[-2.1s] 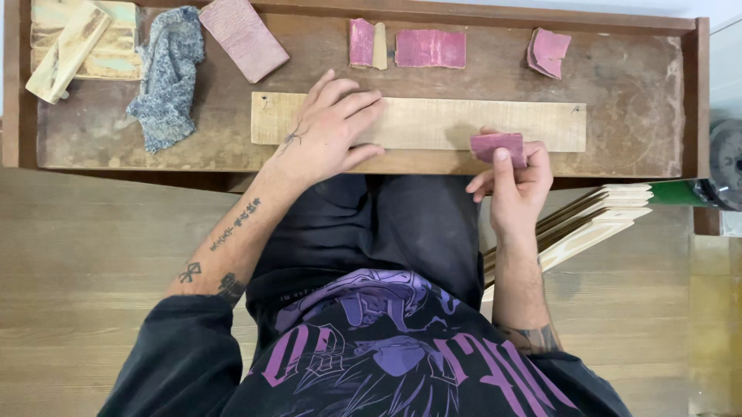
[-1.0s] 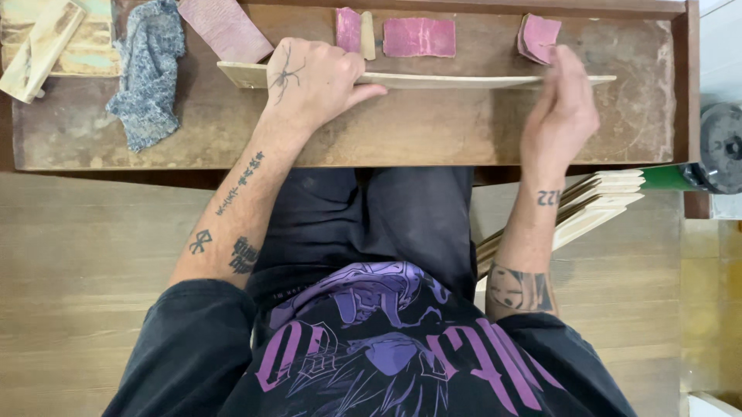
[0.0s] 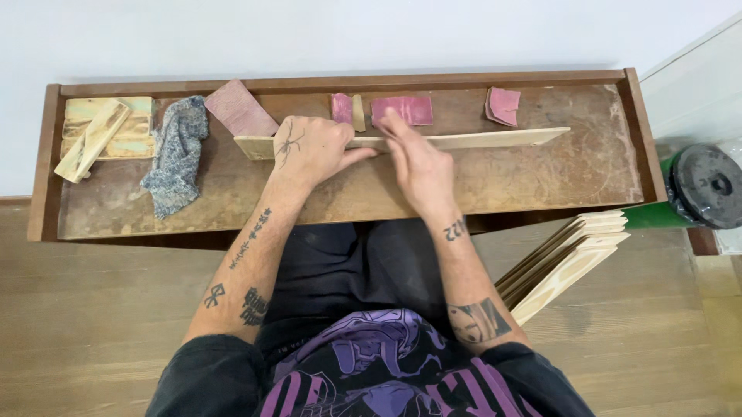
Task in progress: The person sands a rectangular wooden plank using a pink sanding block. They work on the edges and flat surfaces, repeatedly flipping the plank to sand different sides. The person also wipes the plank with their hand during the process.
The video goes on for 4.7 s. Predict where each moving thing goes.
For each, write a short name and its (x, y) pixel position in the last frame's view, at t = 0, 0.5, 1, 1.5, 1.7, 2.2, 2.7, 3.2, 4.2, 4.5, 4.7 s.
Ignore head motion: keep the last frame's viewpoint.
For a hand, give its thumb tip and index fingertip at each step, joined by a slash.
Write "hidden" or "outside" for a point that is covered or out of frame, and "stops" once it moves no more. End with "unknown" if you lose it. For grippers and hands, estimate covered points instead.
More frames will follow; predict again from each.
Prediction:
pink sanding block: (386, 123) (392, 124) (444, 116) (505, 122) (401, 122) (395, 122) (486, 110) (430, 120) (370, 126) (360, 129) (398, 121)
left hand: (371, 156)/(338, 149) (370, 156)/(336, 148) (379, 150)/(333, 148) (377, 148)/(331, 148) (375, 149)/(334, 143) (377, 152)/(333, 146) (377, 151)/(332, 148) (379, 150)/(330, 144) (373, 146)/(331, 128) (366, 143)/(335, 142) (377, 154)/(351, 99)
right hand: (388, 140)/(383, 120) (395, 137)/(393, 110) (452, 126)/(460, 100) (516, 130)/(529, 110) (398, 135)/(401, 111) (402, 146)/(396, 114) (486, 120)/(495, 98) (437, 138)/(436, 112) (370, 144)/(365, 115) (362, 145)/(355, 119) (403, 136)/(399, 111)

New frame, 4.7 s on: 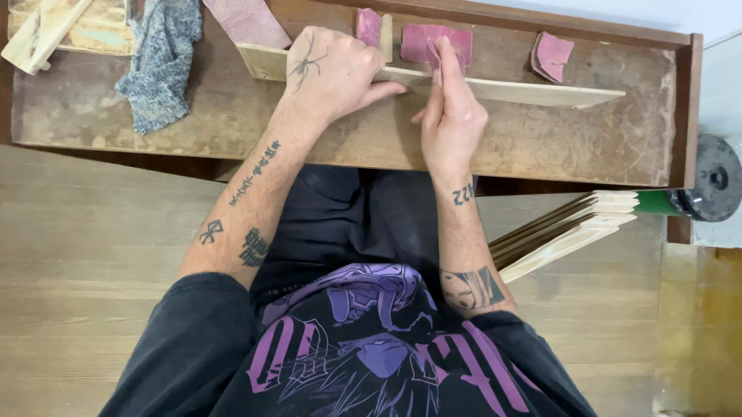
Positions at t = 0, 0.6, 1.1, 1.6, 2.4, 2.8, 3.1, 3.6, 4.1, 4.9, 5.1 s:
long wooden plank: (429, 83) (428, 80) (429, 78) (430, 80) (428, 82) (429, 77) (427, 80) (428, 81) (428, 87) (406, 86) (408, 84)
pink sanding block: (441, 56) (492, 55) (518, 65) (560, 76) (616, 73) (628, 67) (634, 78) (622, 72) (619, 81) (622, 75) (625, 79)
left hand: (403, 94)/(383, 20) (405, 89)/(350, 83) (407, 91)/(347, 79) (408, 91)/(347, 82) (401, 91)/(378, 37) (401, 90)/(373, 38) (400, 91)/(376, 34) (400, 90)/(349, 75) (402, 96)/(384, 27) (573, 87)/(569, 94) (567, 97)/(563, 96)
right hand: (442, 76)/(446, 42) (497, 78)/(508, 44) (522, 87)/(533, 56) (563, 97)/(581, 68) (618, 89)/(641, 63) (630, 84)/(653, 57) (634, 95)/(655, 70) (635, 84)/(625, 62) (630, 89)/(629, 70) (632, 90)/(631, 67) (634, 97)/(632, 71)

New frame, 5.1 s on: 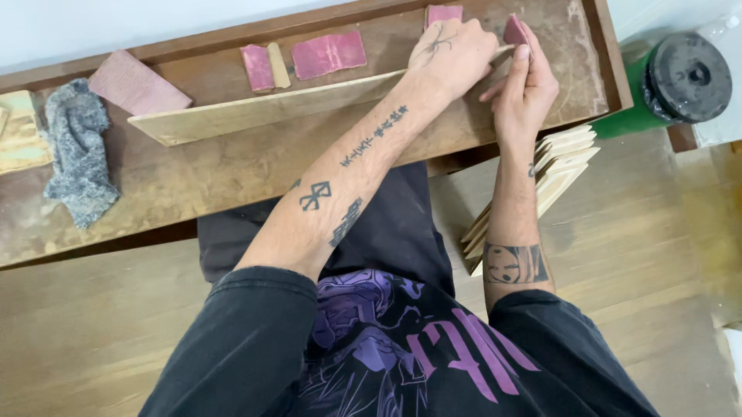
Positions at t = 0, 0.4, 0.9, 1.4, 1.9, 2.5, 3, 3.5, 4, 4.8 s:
long wooden plank: (328, 98) (323, 95) (320, 94) stops
left hand: (480, 62)/(478, 62) (480, 62)/(470, 56) (484, 64)/(464, 60) (486, 66)/(465, 58) (484, 66)/(459, 59) (484, 68)/(467, 49) (481, 65)/(466, 51) (484, 69)/(463, 54) stops
right hand: (525, 47)/(519, 21) (525, 53)/(521, 24) (526, 43)/(512, 22) (530, 42)/(508, 25) (533, 43)/(512, 22) (542, 41)/(513, 24) (530, 37)/(505, 17) (544, 39)/(511, 24) (530, 34)/(499, 23) (549, 40)/(522, 21)

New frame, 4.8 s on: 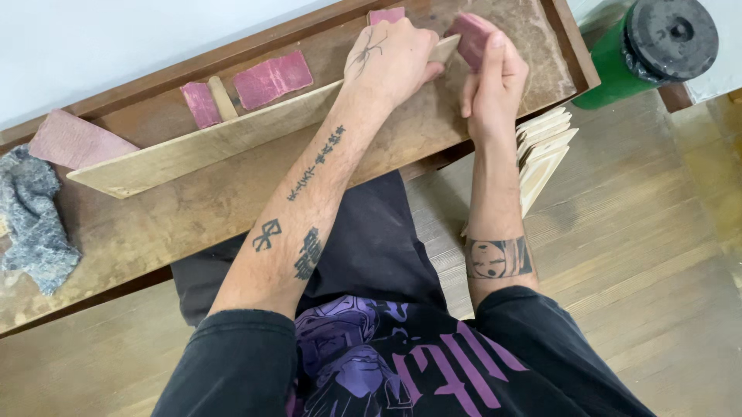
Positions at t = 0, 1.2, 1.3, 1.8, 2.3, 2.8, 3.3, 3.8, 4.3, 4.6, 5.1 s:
right hand: (497, 34)/(467, 17) (483, 31)/(453, 18) (494, 34)/(467, 13) (490, 37)/(466, 18) (470, 33)/(453, 23) (470, 35)/(459, 10) (479, 36)/(466, 10) (475, 31)/(458, 20) (470, 39)/(452, 26) (471, 50)/(456, 22) (471, 52)/(456, 21)

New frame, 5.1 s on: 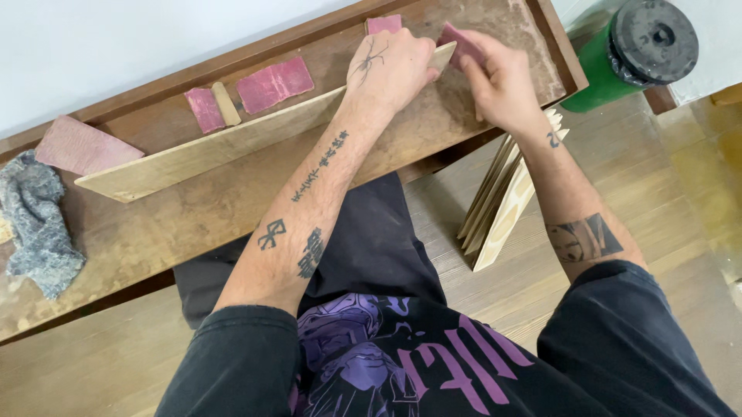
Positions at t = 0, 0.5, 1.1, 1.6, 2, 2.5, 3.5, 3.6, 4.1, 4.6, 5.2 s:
pink sanding block: (459, 45) (461, 47) (460, 67) (458, 65) (463, 46) (465, 43) (469, 42) (460, 63) (459, 64) (459, 65) (477, 49)
right hand: (462, 58)/(448, 29) (464, 62)/(451, 29) (457, 76)/(442, 49) (461, 71)/(447, 56) (464, 58)/(451, 37) (469, 56)/(452, 31) (475, 58)/(459, 35) (462, 70)/(442, 50) (463, 71)/(449, 76) (461, 73)/(444, 69) (485, 61)/(470, 39)

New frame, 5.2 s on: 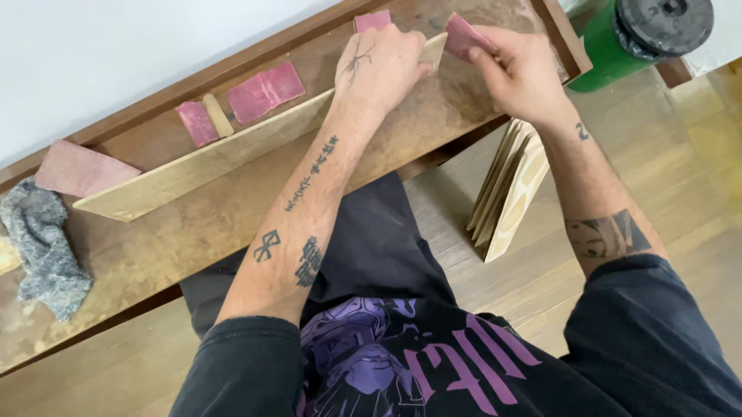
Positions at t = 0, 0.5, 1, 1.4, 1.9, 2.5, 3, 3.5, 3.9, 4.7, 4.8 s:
long wooden plank: (269, 134) (265, 135) (265, 135) (263, 135) (263, 138) (267, 137) (269, 137) (268, 136) (267, 133) (274, 187) (268, 197)
pink sanding block: (465, 38) (459, 43) (466, 21) hidden hidden hidden (447, 59) (448, 61) (449, 56) (397, 117) (385, 138)
left hand: (428, 68)/(404, 61) (426, 66)/(402, 58) (427, 65)/(400, 60) (425, 66)/(399, 59) (426, 69)/(403, 60) (425, 66)/(402, 60) (427, 70)/(404, 62) (426, 71)/(403, 62) (427, 73)/(404, 66) (387, 189)/(343, 124) (314, 201)/(243, 140)
right hand: (475, 50)/(456, 28) (465, 55)/(446, 21) (480, 38)/outside (475, 52)/(442, 21) (481, 64)/(440, 31) (480, 66)/(456, 66) (450, 60)/(441, 49) (447, 53)/(435, 48) (452, 58)/(436, 47) (398, 116)/(396, 115) (395, 137)/(386, 141)

